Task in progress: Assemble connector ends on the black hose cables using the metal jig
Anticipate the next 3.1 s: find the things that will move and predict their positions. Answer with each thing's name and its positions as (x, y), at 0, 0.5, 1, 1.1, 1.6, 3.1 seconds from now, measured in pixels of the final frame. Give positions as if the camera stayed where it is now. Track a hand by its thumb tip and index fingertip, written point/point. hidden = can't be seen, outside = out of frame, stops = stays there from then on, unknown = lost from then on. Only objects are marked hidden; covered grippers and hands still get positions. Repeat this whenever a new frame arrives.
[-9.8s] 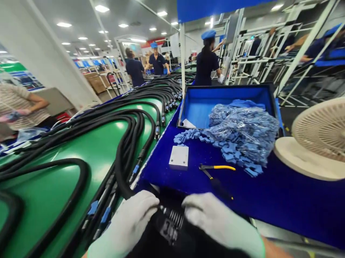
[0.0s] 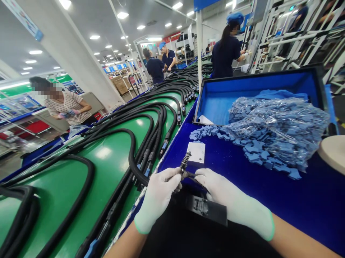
black corrugated hose: (133, 141) (129, 134) (137, 135) (138, 137) (142, 136) (144, 110)
yellow and black pliers: (198, 182) (204, 176) (207, 176) (214, 172) (239, 174) (239, 174)
left hand: (180, 174)/(183, 174) (192, 162)/(193, 152) (198, 156)/(199, 150) (196, 155)/(199, 150) (204, 171)/(210, 162) (193, 127)/(190, 125)
right hand: (206, 191)/(196, 187) (204, 187)/(199, 176) (213, 185)/(207, 179) (228, 180)/(216, 170) (214, 185)/(210, 167) (298, 174)/(306, 176)

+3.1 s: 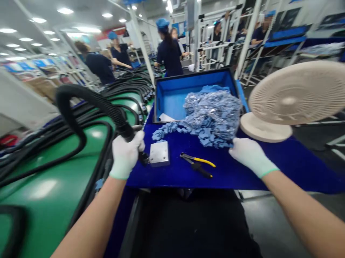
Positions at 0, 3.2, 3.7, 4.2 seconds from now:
black corrugated hose: (73, 125) (69, 162) stops
black corrugated hose: hidden (23, 208) (55, 189) (51, 181)
left hand: (143, 133)/(140, 131) (14, 219)/(11, 214) outside outside

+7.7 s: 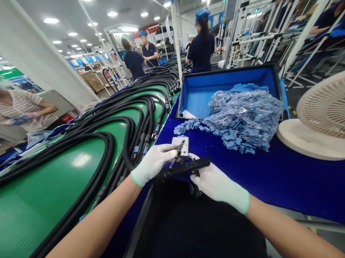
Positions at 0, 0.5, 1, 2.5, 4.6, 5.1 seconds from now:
black corrugated hose: (129, 129) (128, 127) (133, 126) (122, 108) (126, 135) hidden
black corrugated hose: (111, 145) (111, 145) (111, 145) (111, 145) (115, 150) (82, 125)
yellow and black pliers: (189, 165) (187, 169) (221, 162) stops
left hand: (177, 151)/(181, 148) (182, 150)/(179, 146) (189, 166)/(192, 158) (162, 137)/(159, 136) outside (66, 172)/(76, 177)
right hand: (191, 173)/(188, 168) (202, 174)/(200, 175) (204, 176)/(201, 161) (240, 150)/(239, 145) (176, 149)/(175, 147) (118, 222)/(117, 192)

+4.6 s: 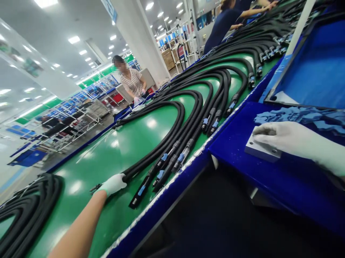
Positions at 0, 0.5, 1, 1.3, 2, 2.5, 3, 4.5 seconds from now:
black corrugated hose: (181, 118) (168, 88) (228, 95) (229, 105) (231, 105) (236, 103) (241, 87) (235, 99)
yellow and black pliers: outside outside outside outside (291, 187) (293, 168) hidden outside
left hand: (128, 184)/(128, 180) (163, 123)/(166, 130) (252, 181)/(263, 187) (265, 166)/(266, 162) (278, 156)/(279, 152) (302, 147)/(297, 141) (303, 147)/(287, 137) (313, 192)/(328, 197)
right hand: (257, 137)/(255, 134) (194, 179)/(190, 154) unknown

